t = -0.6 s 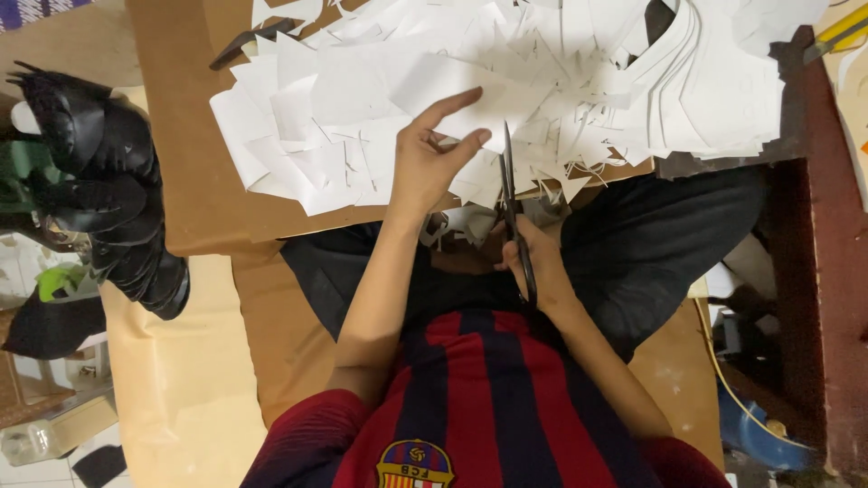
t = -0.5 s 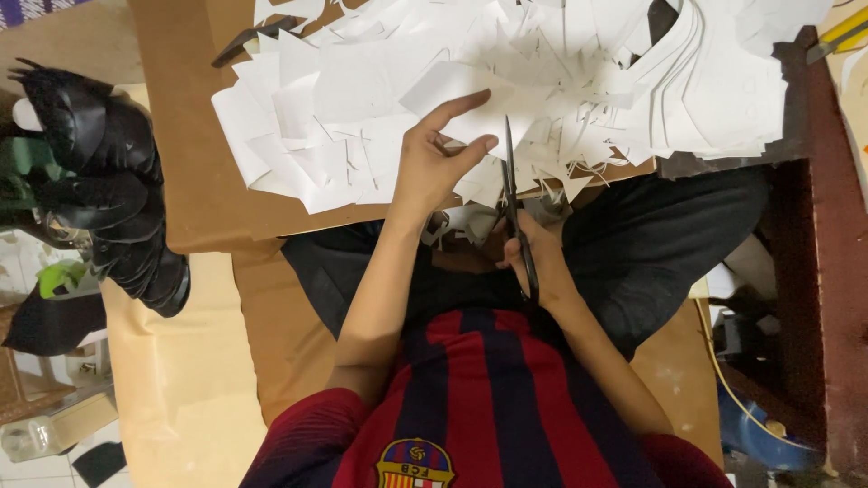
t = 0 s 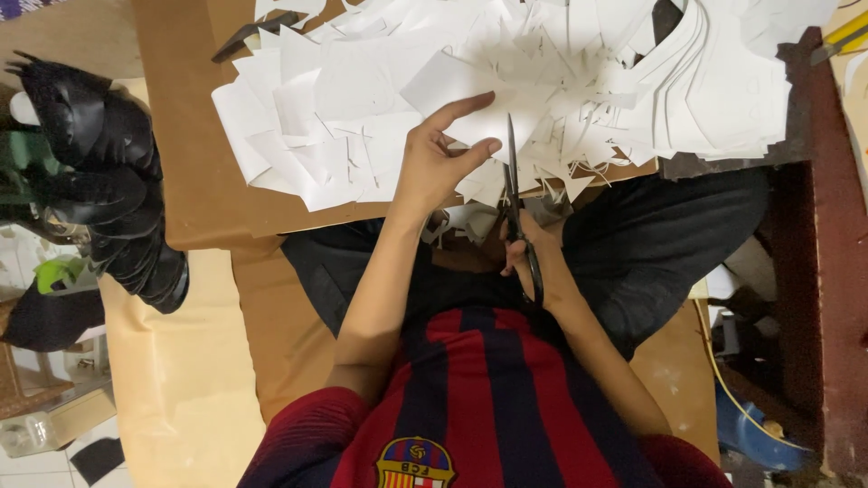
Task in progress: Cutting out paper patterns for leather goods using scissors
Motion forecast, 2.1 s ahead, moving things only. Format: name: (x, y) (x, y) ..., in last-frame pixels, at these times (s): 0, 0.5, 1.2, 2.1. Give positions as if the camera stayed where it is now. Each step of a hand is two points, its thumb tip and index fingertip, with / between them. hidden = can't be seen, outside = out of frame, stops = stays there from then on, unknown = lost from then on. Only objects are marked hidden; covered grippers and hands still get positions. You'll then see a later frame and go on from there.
white paper pattern piece: (471, 108) (471, 112) (469, 119) (475, 133)
left hand: (496, 147)/(490, 100) (496, 151)/(484, 105) (492, 143)/(473, 89) (500, 158)/(494, 111)
right hand: (506, 235)/(502, 240) (513, 237)/(503, 252) (502, 250)/(506, 257) (514, 217)/(509, 252)

